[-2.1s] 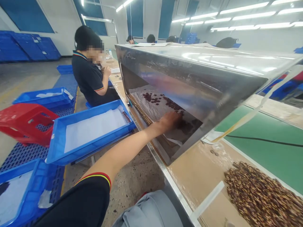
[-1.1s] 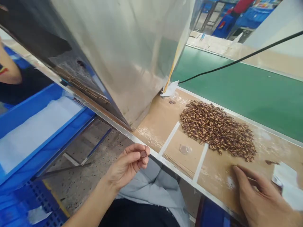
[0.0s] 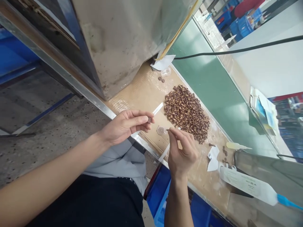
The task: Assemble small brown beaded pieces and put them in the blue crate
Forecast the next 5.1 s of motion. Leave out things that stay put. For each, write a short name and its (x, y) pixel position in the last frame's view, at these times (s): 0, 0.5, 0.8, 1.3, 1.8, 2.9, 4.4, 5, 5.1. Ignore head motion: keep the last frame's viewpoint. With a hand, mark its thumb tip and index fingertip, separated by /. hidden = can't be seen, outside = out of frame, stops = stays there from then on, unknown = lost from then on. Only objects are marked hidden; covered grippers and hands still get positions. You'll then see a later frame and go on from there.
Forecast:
small brown disc: (150, 120) (150, 120) (150, 120) (150, 120) (150, 120) (150, 120) (165, 142) stops
brown and gold beaded piece: (168, 130) (168, 129) (167, 129) (168, 129) (168, 127) (172, 130) (176, 143) (172, 142) (172, 142)
left hand: (150, 120)/(153, 118) (149, 119)/(154, 118) (149, 119)/(154, 118) (150, 119)/(154, 118) (150, 119)/(154, 117) (150, 119)/(155, 118) (168, 140)/(165, 140) stops
right hand: (172, 131)/(169, 130) (173, 131)/(170, 130) (172, 131)/(170, 130) (171, 130)/(170, 130) (172, 129)/(168, 127) (176, 131)/(174, 129) (180, 145)/(181, 144) (175, 143)/(176, 141) (175, 143)/(176, 141)

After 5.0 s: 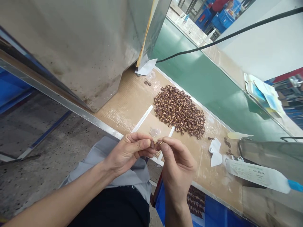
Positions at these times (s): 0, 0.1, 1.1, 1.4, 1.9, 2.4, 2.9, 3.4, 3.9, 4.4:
small brown disc: (152, 144) (153, 144) (154, 144) (155, 145) (155, 146) (156, 146) (155, 150) (160, 157) (168, 160) (189, 159)
brown and gold beaded piece: (159, 143) (159, 143) (159, 144) (159, 145) (158, 146) (161, 145) (160, 149) (163, 158) (171, 162) (191, 161)
left hand: (153, 141)/(152, 142) (153, 141)/(152, 142) (156, 141)/(154, 141) (157, 141)/(154, 142) (159, 142)/(154, 143) (149, 140)/(151, 151) (153, 152)/(151, 164) (152, 158)/(160, 164) (160, 160)/(167, 167) (170, 157)/(173, 165)
right hand: (162, 143)/(162, 141) (162, 143)/(162, 141) (162, 146)/(162, 145) (162, 146)/(162, 145) (160, 148)/(161, 146) (163, 147)/(163, 147) (162, 152)/(163, 151) (168, 161)/(169, 163) (178, 164)/(179, 165) (196, 165)/(200, 163)

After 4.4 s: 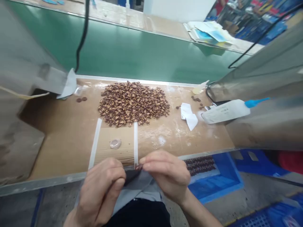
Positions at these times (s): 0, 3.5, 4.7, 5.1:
brown beaded piece with disc: (178, 108) (178, 108) (155, 164) (155, 166)
left hand: (121, 177)/(126, 183) (126, 192)/(125, 201) (157, 167)/(153, 161) (158, 169)/(153, 164)
right hand: (152, 163)/(145, 165) (179, 109)/(176, 110) (161, 162)/(162, 166) (159, 162)/(160, 161)

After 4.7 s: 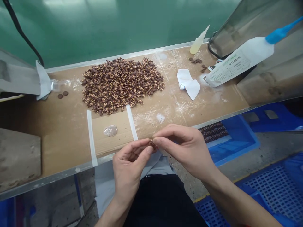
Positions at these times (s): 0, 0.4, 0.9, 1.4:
right hand: (152, 140)/(153, 144) (149, 141)/(152, 140) (151, 138)/(151, 135) (151, 138)/(152, 136)

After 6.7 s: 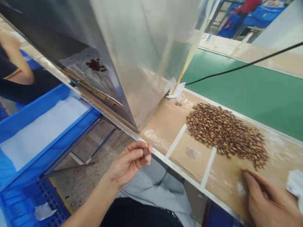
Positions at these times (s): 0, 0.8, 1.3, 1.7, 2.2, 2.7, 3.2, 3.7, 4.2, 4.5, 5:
small brown disc: (146, 151) (180, 146) stops
brown and gold beaded piece: hidden (204, 153) (198, 152) (199, 151) (198, 151) (199, 150) (197, 151) (196, 149) (201, 149) (200, 150) (203, 150)
left hand: (146, 150)/(146, 147) (181, 146)/(183, 143) stops
right hand: (248, 174)/(247, 170) (210, 155)/(207, 153) (204, 153)/(199, 151) (205, 152)/(202, 150) (203, 152)/(200, 151) (204, 152)/(200, 151) (204, 152)/(198, 150) (203, 150)/(200, 149) (206, 151)/(202, 149) (206, 150)/(200, 149) (208, 151)/(205, 149)

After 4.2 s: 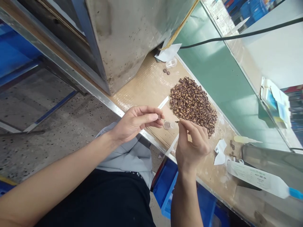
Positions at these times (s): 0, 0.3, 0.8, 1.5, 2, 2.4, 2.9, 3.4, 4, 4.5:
small brown disc: (160, 117) (159, 117) (160, 117) (161, 117) (162, 119) (172, 129) (175, 137) (175, 137) (175, 138) (179, 139)
brown and gold beaded piece: (178, 122) (176, 122) (179, 123) (180, 124) (193, 128) (190, 135) (186, 137) (182, 137) stops
left hand: (162, 116)/(163, 114) (162, 117)/(163, 114) (162, 116)/(163, 115) (162, 117)/(164, 116) (164, 118)/(165, 117) (173, 128)/(171, 125) (178, 136)/(173, 133) (179, 136)/(172, 136) (180, 137)/(173, 135) (185, 137)/(177, 135)
right hand: (182, 123)/(179, 121) (182, 123)/(177, 121) (184, 124)/(181, 122) (186, 126)/(184, 124) (195, 131)/(196, 128) (194, 136)/(195, 134) (190, 138)/(193, 137) (186, 137)/(187, 136) (181, 138)/(185, 138) (182, 139)/(187, 140)

